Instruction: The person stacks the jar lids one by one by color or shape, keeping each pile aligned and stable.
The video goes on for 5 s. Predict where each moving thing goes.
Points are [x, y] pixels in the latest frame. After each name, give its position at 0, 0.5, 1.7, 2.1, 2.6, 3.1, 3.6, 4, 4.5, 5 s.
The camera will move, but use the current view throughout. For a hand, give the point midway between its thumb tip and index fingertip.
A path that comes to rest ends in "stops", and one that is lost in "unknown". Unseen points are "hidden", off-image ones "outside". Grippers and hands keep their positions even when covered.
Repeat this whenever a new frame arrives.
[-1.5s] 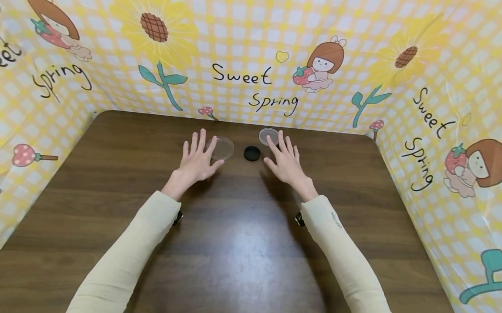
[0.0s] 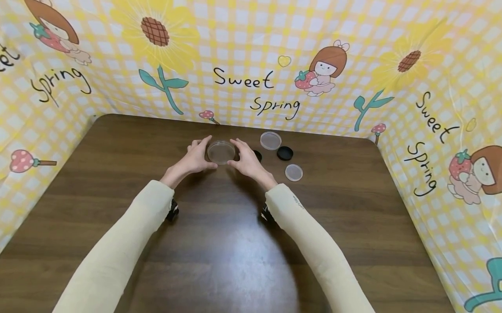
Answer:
large clear lid: [221, 152] [220, 152] [219, 154] [219, 154] [218, 157] [224, 162] [235, 172] [243, 180] [248, 187] [248, 190]
left hand: [207, 151] [206, 150] [206, 153] [205, 153] [205, 155] [212, 160] [223, 170] [230, 178] [234, 186] [235, 189]
right hand: [221, 151] [218, 151] [216, 154] [215, 153] [217, 156] [224, 161] [235, 171] [242, 179] [247, 186] [247, 190]

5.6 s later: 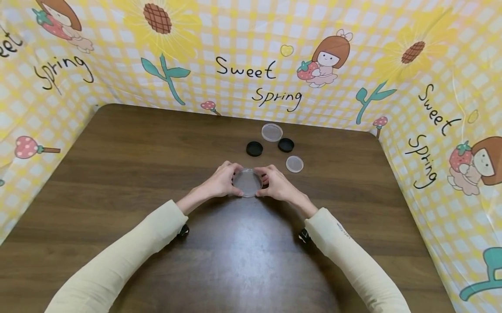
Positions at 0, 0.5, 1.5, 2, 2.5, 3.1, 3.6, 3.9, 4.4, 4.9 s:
left hand: [235, 181] [236, 182] [232, 155] [236, 137] [252, 129] [260, 131] [262, 132] [261, 131] [259, 131] [256, 134]
right hand: [247, 182] [249, 182] [257, 164] [265, 142] [270, 128] [268, 131] [267, 131] [267, 130] [264, 131] [262, 134]

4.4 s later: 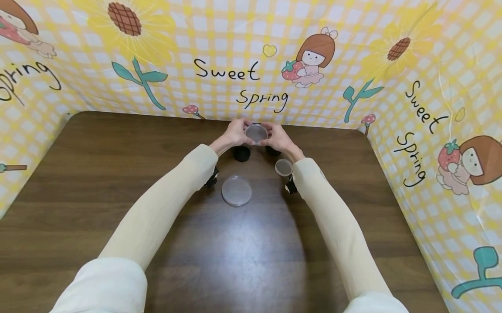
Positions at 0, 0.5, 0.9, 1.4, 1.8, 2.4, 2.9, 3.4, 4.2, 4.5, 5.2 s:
medium clear lid: [256, 132] [252, 136] [249, 141] [245, 150] [241, 160] [239, 181] [237, 187] stops
left hand: [245, 134] [242, 138] [237, 141] [233, 151] [229, 161] [227, 181] [225, 187] stops
right hand: [251, 134] [248, 137] [244, 140] [241, 150] [237, 159] [235, 179] [234, 186] stops

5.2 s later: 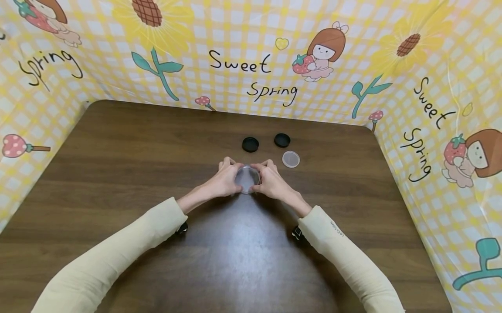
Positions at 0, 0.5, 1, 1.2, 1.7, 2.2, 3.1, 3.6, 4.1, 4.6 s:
left hand: [235, 176] [236, 177] [236, 173] [240, 169] [261, 158] [278, 157] stops
right hand: [242, 177] [241, 177] [243, 171] [252, 166] [280, 155] [290, 156] [285, 159] stops

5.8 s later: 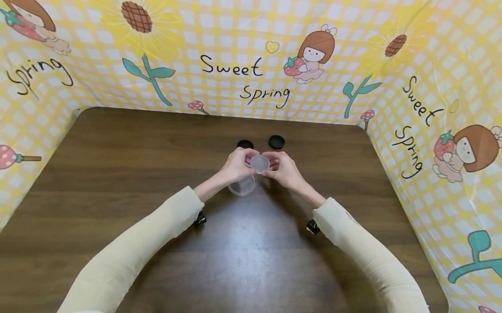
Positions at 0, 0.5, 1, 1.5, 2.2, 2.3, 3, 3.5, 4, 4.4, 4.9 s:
small clear lid: [260, 163] [246, 171] [240, 177] [240, 179] stops
left hand: [251, 164] [237, 171] [231, 177] [230, 179] [231, 180] [231, 180] [231, 178] [228, 170] [229, 150] [233, 146] [236, 147]
right hand: [254, 164] [242, 171] [236, 176] [236, 178] [235, 179] [235, 180] [236, 178] [243, 165] [246, 152] [244, 148] [240, 148]

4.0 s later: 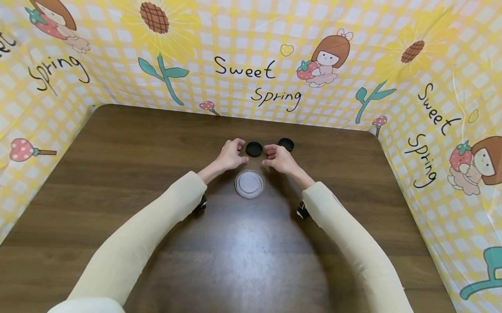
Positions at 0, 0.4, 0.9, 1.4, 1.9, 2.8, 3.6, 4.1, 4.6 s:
left hand: [238, 151] [243, 147] [246, 148] [242, 149] [243, 149] [241, 144] [274, 141] stops
right hand: [255, 154] [253, 150] [249, 149] [247, 149] [247, 150] [262, 146] [284, 146] stops

